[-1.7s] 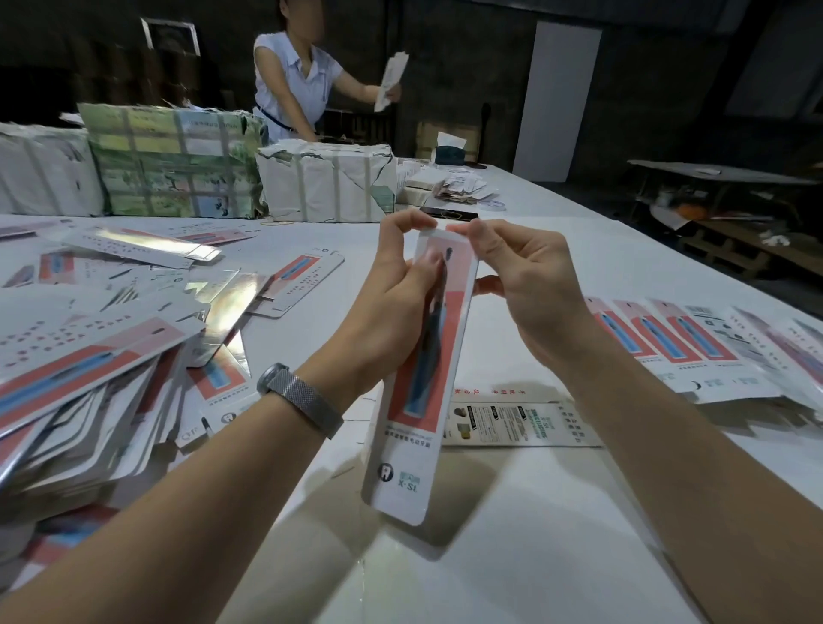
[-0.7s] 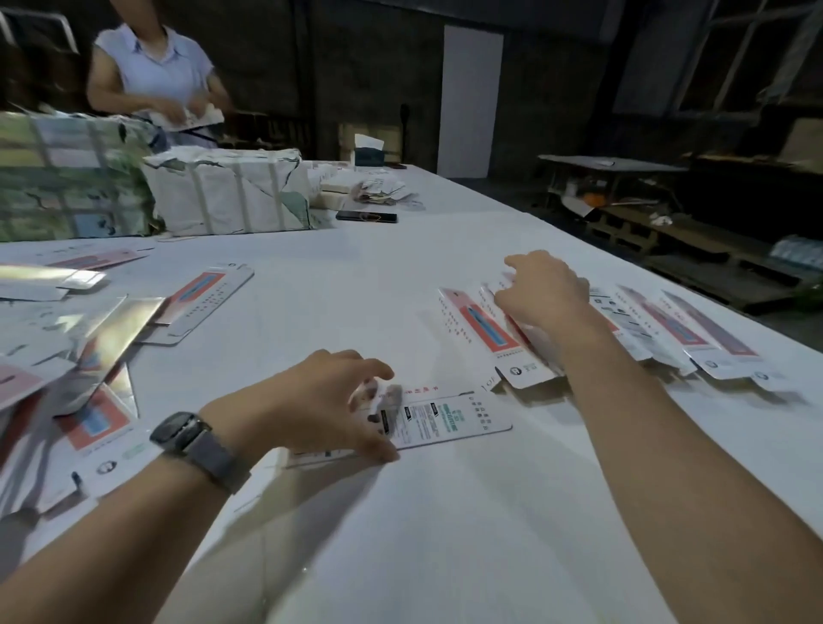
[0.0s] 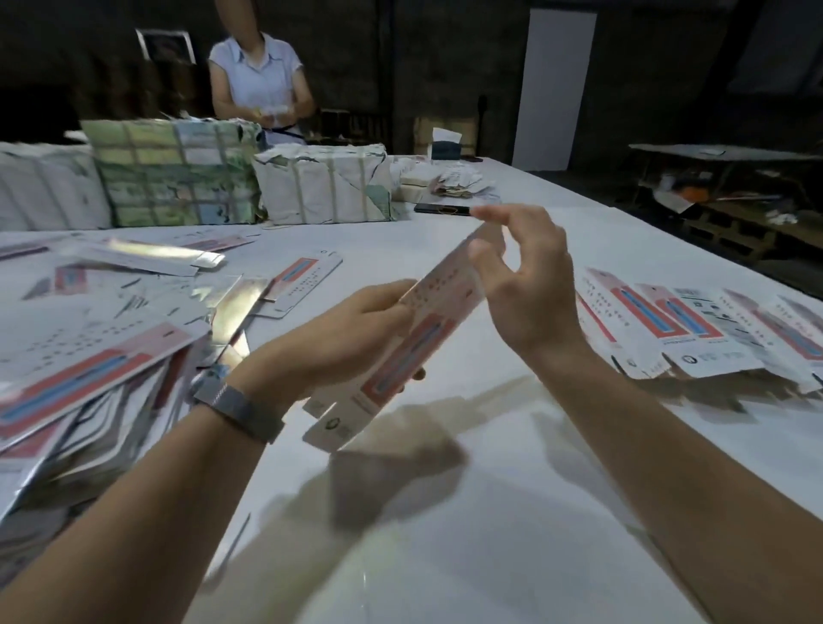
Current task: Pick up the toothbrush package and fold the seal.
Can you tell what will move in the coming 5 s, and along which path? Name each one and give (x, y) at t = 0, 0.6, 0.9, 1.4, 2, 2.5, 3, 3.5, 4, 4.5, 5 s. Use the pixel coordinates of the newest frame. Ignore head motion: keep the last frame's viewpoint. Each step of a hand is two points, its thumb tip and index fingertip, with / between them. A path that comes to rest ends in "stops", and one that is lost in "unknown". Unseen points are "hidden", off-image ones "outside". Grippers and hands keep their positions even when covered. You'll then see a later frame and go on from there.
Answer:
red and white toothbrush package: (405, 341) (399, 385) (389, 405) (371, 422) (388, 423) (364, 415) (362, 399) (395, 427) (403, 443) (390, 442) (376, 444)
left hand: (419, 312)/(455, 308) (417, 311)/(417, 283) (410, 311)/(443, 304) (383, 289)/(445, 308) (406, 290)/(470, 347) (405, 284)/(445, 322) (385, 286)/(363, 254) (396, 302)/(397, 270) (415, 321)/(407, 276) (416, 320)/(407, 261) (403, 309)/(405, 269)
right hand: (480, 232)/(472, 202) (422, 283)/(415, 248) (408, 277)/(405, 253) (402, 274)/(412, 296) (431, 279)/(433, 305) (423, 261)/(395, 244) (419, 268)/(417, 231) (427, 280)/(416, 277) (425, 281)/(416, 286) (436, 274)/(425, 292) (439, 269)/(419, 291)

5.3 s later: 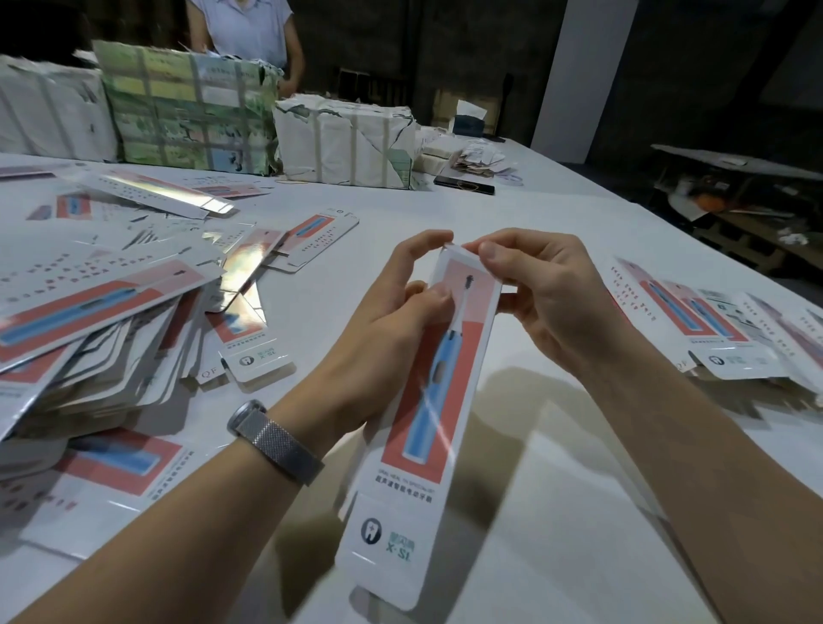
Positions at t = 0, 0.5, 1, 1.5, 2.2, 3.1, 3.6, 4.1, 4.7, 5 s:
red and white toothbrush package: (424, 412) (419, 407) (448, 355) (621, 264) (645, 307) stops
red and white toothbrush package: (69, 313) (69, 313) (69, 313) (69, 313) (69, 313) (301, 201) (383, 334) (421, 345) (429, 365) (457, 365)
left hand: (454, 283)/(460, 231) (439, 278)/(453, 240) (410, 245)/(402, 219) (428, 254)/(438, 222) (278, 312)/(297, 265) (300, 148)/(285, 94) (406, 230)/(459, 251) (438, 288)/(436, 227) (416, 265)/(482, 302) (435, 258)/(500, 323)
right hand: (483, 244)/(461, 259) (479, 238)/(455, 256) (447, 235)/(441, 197) (582, 231)/(617, 183) (427, 274)/(424, 265) (427, 198)/(438, 149) (428, 250)/(434, 212) (444, 244)/(451, 202) (462, 229)/(461, 256) (479, 225)/(483, 257)

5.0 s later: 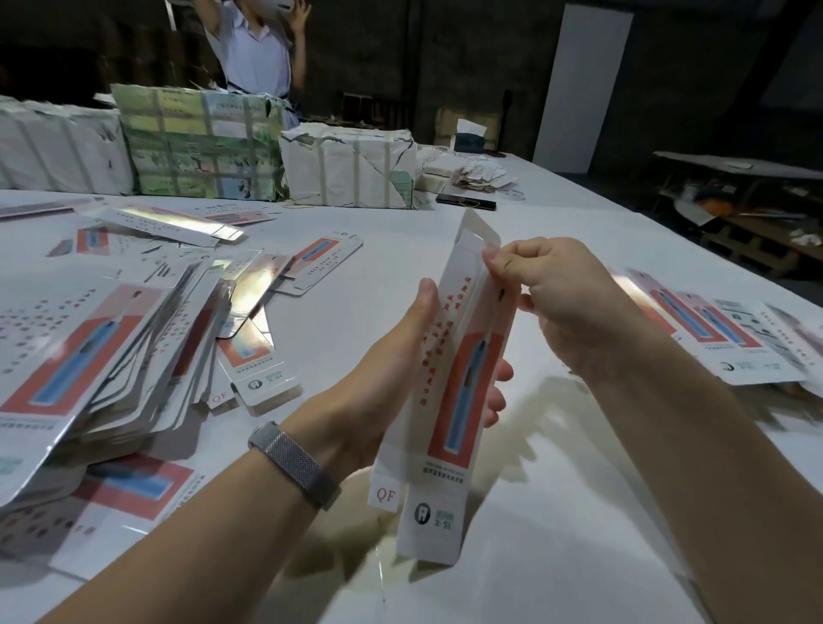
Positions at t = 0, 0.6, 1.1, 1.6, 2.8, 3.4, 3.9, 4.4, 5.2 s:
red and white toothbrush package: (453, 389) (420, 377) (411, 376) (419, 396) (424, 433) (411, 418) (434, 380) (605, 317) (606, 321)
red and white toothbrush package: (64, 363) (64, 363) (64, 363) (64, 363) (64, 363) (64, 363) (64, 363) (64, 363) (95, 352)
left hand: (432, 282)/(498, 342) (448, 285)/(468, 307) (404, 266)/(381, 238) (409, 276)/(404, 244) (444, 313)/(435, 251) (425, 295)/(426, 261) (401, 269)/(391, 249) (425, 291)/(422, 252) (196, 321)/(203, 278)
right hand: (475, 248)/(480, 278) (466, 236)/(443, 225) (440, 261)/(436, 220) (443, 269)/(429, 252) (461, 276)/(450, 285) (461, 253)/(433, 266) (418, 279)/(431, 220) (564, 287)/(581, 266) (397, 345)/(385, 326)

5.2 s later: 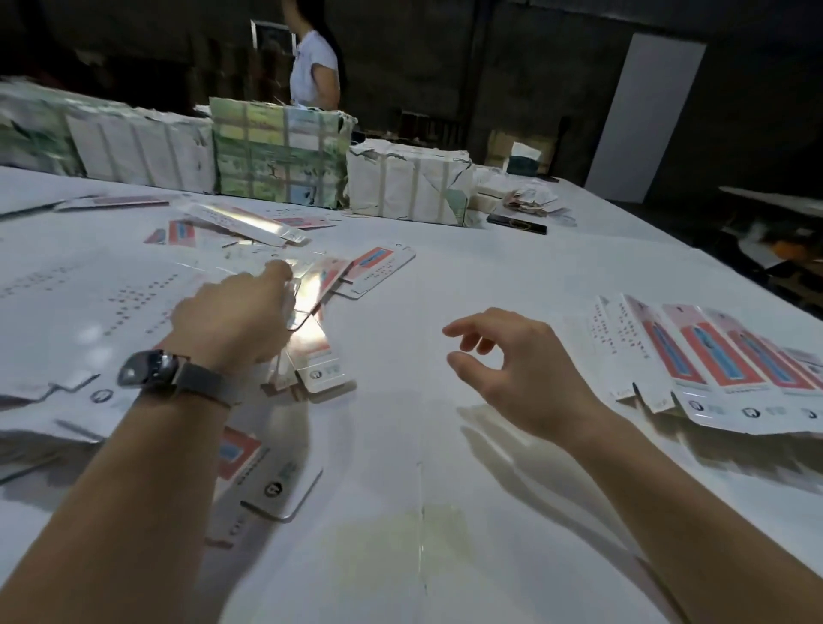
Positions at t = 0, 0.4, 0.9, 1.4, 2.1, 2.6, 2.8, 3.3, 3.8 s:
red and white toothbrush package: (193, 328) (423, 253) (470, 350) (473, 378) (481, 405) (506, 424) (498, 415) (479, 396) (488, 405)
left hand: (273, 311)/(281, 274) (402, 245)/(431, 186) (461, 285)/(476, 255) (479, 322)/(433, 269) (464, 291)/(521, 327) (487, 297)/(561, 374) (503, 289)/(556, 359) (460, 282)/(515, 340) (466, 292)/(479, 265)
right hand: (451, 354)/(442, 335) (463, 323)/(462, 293) (492, 295)/(525, 234) (533, 285)/(518, 260) (500, 282)/(495, 288) (529, 282)/(521, 309) (527, 277)/(534, 308) (504, 284)/(495, 263) (504, 291)/(486, 273)

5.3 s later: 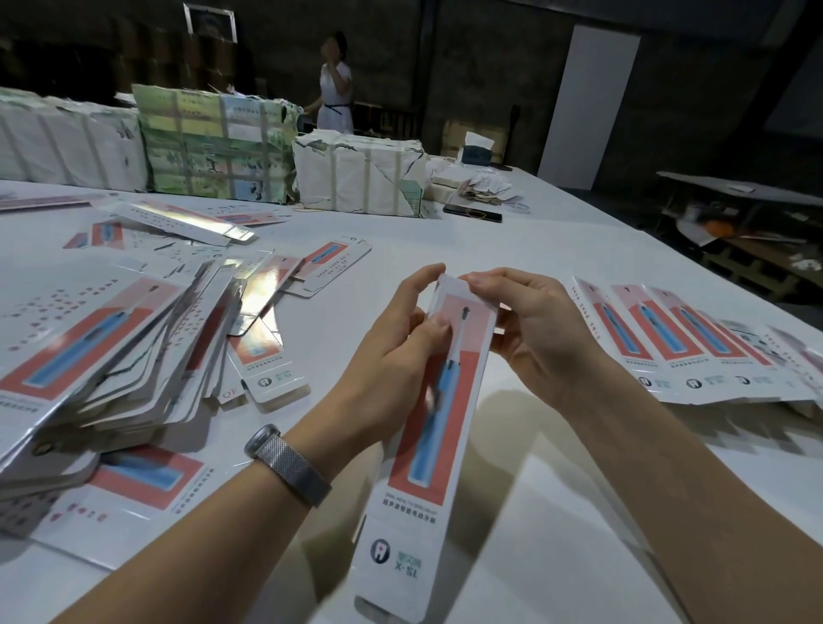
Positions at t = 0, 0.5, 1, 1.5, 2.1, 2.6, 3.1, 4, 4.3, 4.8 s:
red and white toothbrush package: (428, 437) (415, 431) (438, 407) (521, 323) (654, 325) stops
red and white toothbrush package: (67, 349) (67, 349) (67, 349) (67, 349) (67, 349) (84, 362) hidden (421, 392) (403, 388) (394, 417)
left hand: (445, 305)/(448, 257) (430, 300)/(446, 270) (423, 285)/(429, 264) (423, 277)/(414, 236) (364, 315)/(379, 287) (240, 322)/(237, 280) (371, 238)/(376, 192) (456, 326)/(420, 255) (445, 326)/(449, 283) (416, 277)/(480, 308)
right hand: (467, 279)/(457, 293) (481, 260)/(448, 281) (482, 249)/(448, 254) (471, 302)/(499, 232) (500, 291)/(497, 272) (413, 333)/(403, 320) (442, 283)/(448, 240) (462, 278)/(457, 254) (449, 287)/(454, 242) (434, 285)/(449, 246)

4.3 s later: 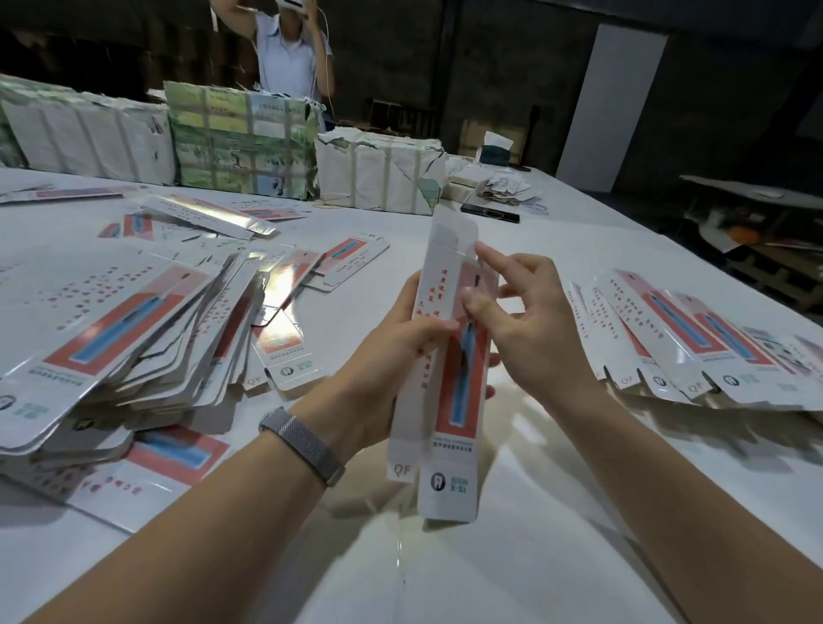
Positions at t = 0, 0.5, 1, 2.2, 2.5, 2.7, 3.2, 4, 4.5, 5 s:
red and white toothbrush package: (447, 367) (444, 382) (437, 394) (456, 376) (450, 372) (455, 378) (463, 396) (461, 416) (450, 414) (432, 411)
left hand: (465, 322)/(471, 280) (438, 273)/(502, 305) (447, 281)/(491, 321) (411, 256)/(493, 314) (444, 266)/(428, 252) (441, 263)/(434, 237) (448, 277)/(456, 257) (472, 298)/(473, 241) (471, 297)/(476, 248) (445, 286)/(457, 265)
right hand: (470, 284)/(476, 240) (456, 282)/(471, 244) (468, 276)/(466, 288) (473, 281)/(456, 254) (476, 281)/(470, 242) (481, 278)/(467, 249) (486, 288)/(473, 262) (489, 276)/(487, 283) (496, 272)/(491, 285) (498, 265)/(473, 276)

